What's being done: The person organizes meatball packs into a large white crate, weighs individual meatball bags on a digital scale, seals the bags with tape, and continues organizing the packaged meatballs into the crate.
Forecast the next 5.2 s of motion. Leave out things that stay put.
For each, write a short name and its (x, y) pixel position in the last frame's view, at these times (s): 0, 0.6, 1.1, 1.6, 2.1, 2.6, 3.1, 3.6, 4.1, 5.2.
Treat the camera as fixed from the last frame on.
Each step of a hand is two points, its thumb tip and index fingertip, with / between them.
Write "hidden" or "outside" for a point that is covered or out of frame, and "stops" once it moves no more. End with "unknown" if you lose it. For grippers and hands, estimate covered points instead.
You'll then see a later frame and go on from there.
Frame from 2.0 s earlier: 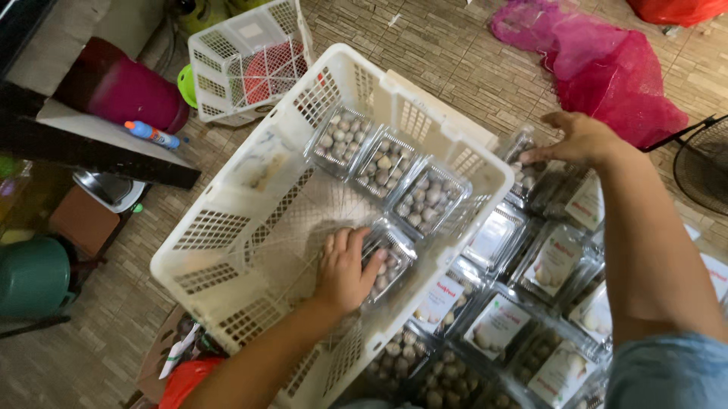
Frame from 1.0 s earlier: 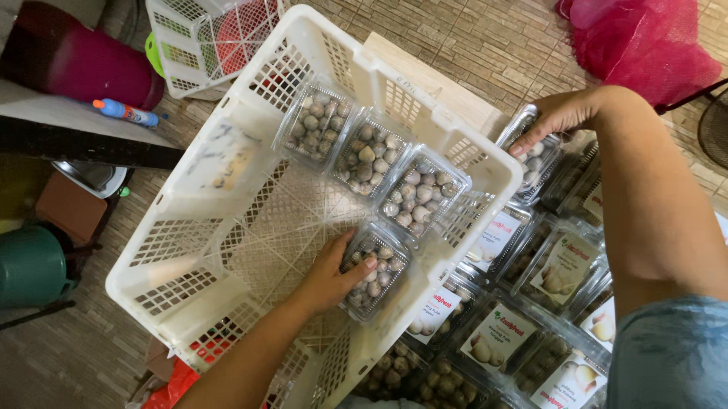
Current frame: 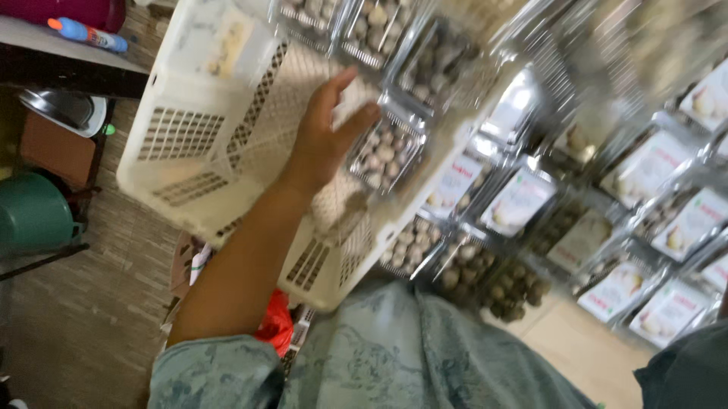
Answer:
clear pack of balls, unlabelled: (626, 57) (300, 135) (333, 123) (334, 123) (334, 143) (334, 143) hidden hidden hidden hidden
clear pack of balls, unlabelled: (514, 291) (514, 291) (514, 291) (511, 295) (519, 328) (496, 356) (318, 124) (332, 117) stops
clear pack of balls, unlabelled: hidden hidden hidden hidden hidden hidden (504, 311) (503, 303) (509, 302) (454, 405)
left hand: (374, 108)/(356, 69) (281, 168)/(277, 104) (330, 133)/(322, 102) (335, 137)/(318, 98) (404, 266)/(383, 215) (498, 404)/(498, 350) (308, 126)/(301, 91) (329, 104)/(306, 78) (445, 351)/(436, 309) outside/(459, 372)
right hand: (683, 73)/(622, 75) (424, 207)/(442, 210) (525, 335)/(547, 329) (512, 323)/(531, 331) (509, 344)/(525, 335) (499, 393)/(508, 349) (527, 344)/(535, 343) (499, 298)/(522, 299) (496, 301)/(532, 300) outside/(512, 362)

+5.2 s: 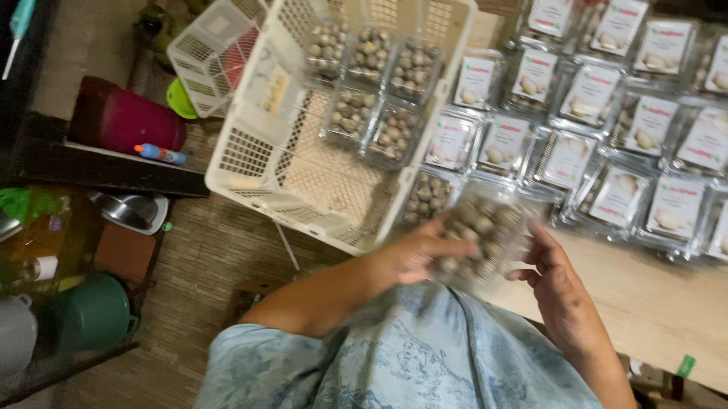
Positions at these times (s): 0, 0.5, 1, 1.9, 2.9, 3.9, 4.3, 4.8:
clear pack of balls, unlabelled: (482, 236) (292, 114) (302, 108) (309, 103) stops
clear pack of balls, unlabelled: (478, 209) (478, 209) (478, 209) (478, 209) (478, 209) (478, 212) (485, 215) (504, 260)
left hand: (475, 251)/(482, 222) (298, 110)/(297, 112) (293, 109)/(288, 128) (305, 98)/(304, 113) (316, 110)/(272, 115) (406, 165)/(401, 141) (489, 240)/(464, 244) (516, 255)/(484, 244)
right hand: (559, 269)/(530, 226) (489, 245)/(477, 222) (490, 240)/(483, 228) (505, 246)/(498, 239) (506, 246)/(497, 239) (474, 203)/(489, 207) (483, 208)/(499, 209) (504, 258)/(514, 251)

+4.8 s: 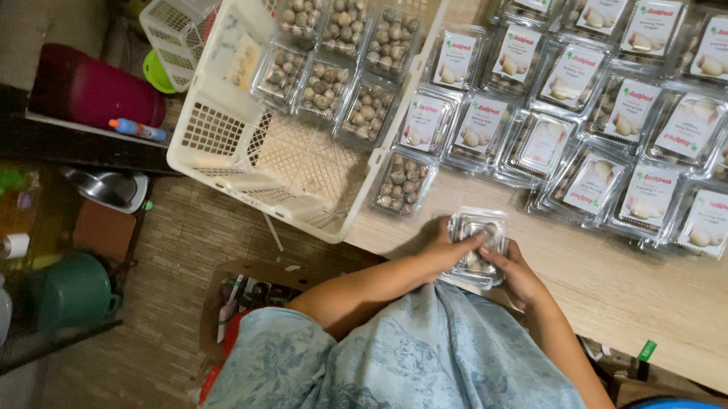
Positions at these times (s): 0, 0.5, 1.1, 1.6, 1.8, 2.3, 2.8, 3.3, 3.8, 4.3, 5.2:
clear pack of balls, unlabelled: (475, 247) (364, 187) (323, 172) (315, 169) (312, 167) (315, 163) (331, 172) (330, 169) (332, 175) stops
clear pack of balls, unlabelled: (402, 184) (402, 184) (402, 184) (402, 184) (402, 184) (402, 184) (402, 184) (396, 185) (395, 188) (395, 205) (238, 138)
left hand: (486, 242)/(458, 230) (356, 188)/(333, 143) (327, 160)/(334, 164) (320, 162)/(331, 160) (313, 160)/(328, 155) (311, 151)/(318, 151) (323, 171)/(326, 156) (325, 171)/(326, 159) (316, 147)/(298, 144) (358, 187)/(342, 131) (232, 140)/(249, 131)
right hand: (475, 245)/(488, 237) (328, 177)/(413, 158) (297, 157)/(330, 167) (292, 151)/(316, 163) (294, 155)/(310, 164) (297, 150)/(322, 163) (337, 166)/(376, 150) (382, 171)/(408, 181) (383, 178)/(409, 175) (399, 204)/(399, 196) (205, 109)/(253, 125)

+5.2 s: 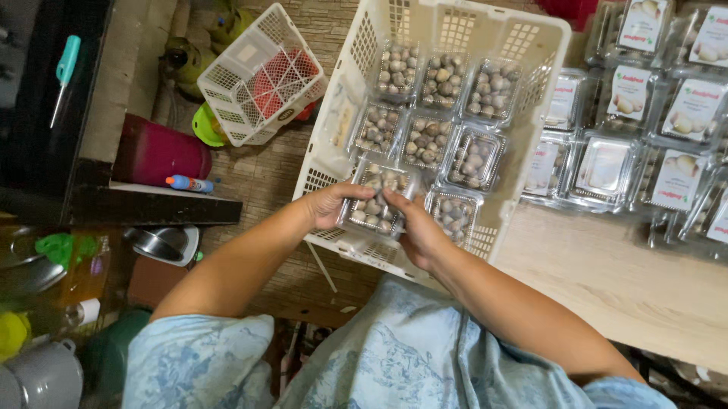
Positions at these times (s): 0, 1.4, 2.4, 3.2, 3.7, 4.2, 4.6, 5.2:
clear pack of balls, unlabelled: (379, 199) (400, 205) (400, 210) (402, 210) (402, 210) (402, 210) (402, 210) (407, 205)
clear pack with white label: (563, 101) (563, 101) (563, 101) (563, 101) (563, 101) (579, 100) (575, 97) (671, 107)
left hand: (375, 201)/(382, 190) (408, 199)/(392, 184) (405, 190)/(366, 174) (362, 141)/(362, 151) (381, 148)/(376, 150) (380, 165)/(383, 168) (375, 160)/(376, 161) (410, 217)/(387, 200)
right hand: (378, 179)/(393, 184) (481, 290)/(474, 256) (605, 190)/(586, 209) (594, 212)/(585, 222) (586, 105)/(609, 79) (552, 111)/(556, 69) (562, 116)/(567, 86) (673, 111)/(663, 101)

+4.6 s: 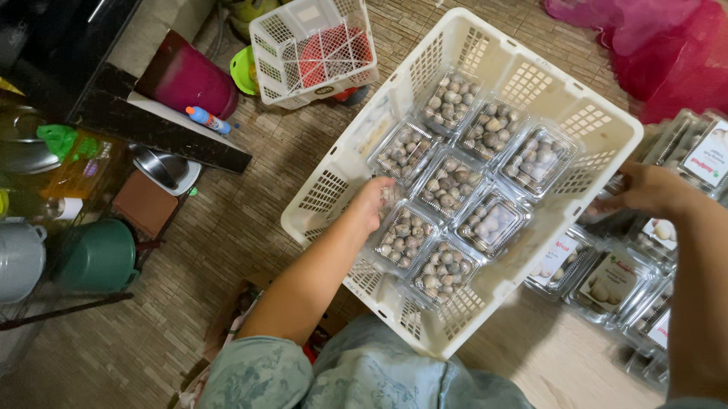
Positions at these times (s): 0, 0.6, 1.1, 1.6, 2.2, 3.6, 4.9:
clear pack of balls, unlabelled: (403, 237) (408, 236) (384, 205) (403, 165) (399, 167) (408, 167) (406, 159)
clear pack with white label: (614, 195) (704, 247) (631, 399) outside (516, 346) hidden (506, 348)
left hand: (394, 183)/(395, 182) (407, 252)/(391, 224) (380, 196)/(388, 190) (382, 156)/(385, 149) (390, 164)/(379, 166) (400, 162)/(407, 154) (390, 230)/(380, 206)
right hand: (593, 210)/(611, 180) (705, 252)/(699, 236) outside/(626, 363) outside (538, 348)/(576, 351) (448, 162)/(446, 147) (601, 282)/(613, 279)

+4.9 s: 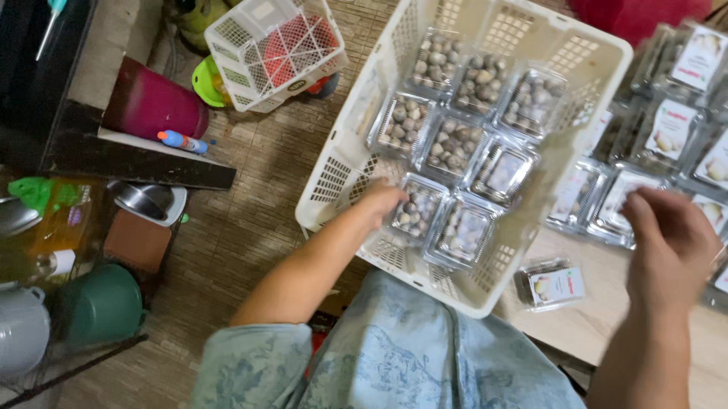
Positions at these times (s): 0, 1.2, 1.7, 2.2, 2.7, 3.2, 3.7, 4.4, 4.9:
clear pack with white label: (549, 284) (561, 290) (556, 284) (611, 307) (418, 212) (423, 213) (442, 217) (429, 215) (429, 219)
clear pack with white label: (572, 194) (572, 194) (572, 194) (572, 194) (572, 194) (572, 194) (568, 195) (555, 262) (623, 311)
left hand: (406, 200)/(388, 180) (485, 268)/(494, 237) (419, 223)/(412, 184) (491, 261)/(492, 224) (422, 214)/(406, 186) (433, 205)/(400, 183) (457, 219)/(435, 185) (478, 254)/(472, 221) (443, 231)/(443, 208)
right hand: (631, 197)/(641, 191) (570, 286)/(600, 301) (565, 277)/(589, 298) (630, 304)/(635, 273) (510, 252)/(516, 229) (590, 238)/(586, 250) (561, 200)/(544, 208) (561, 265)/(558, 254) (637, 329)/(631, 290)

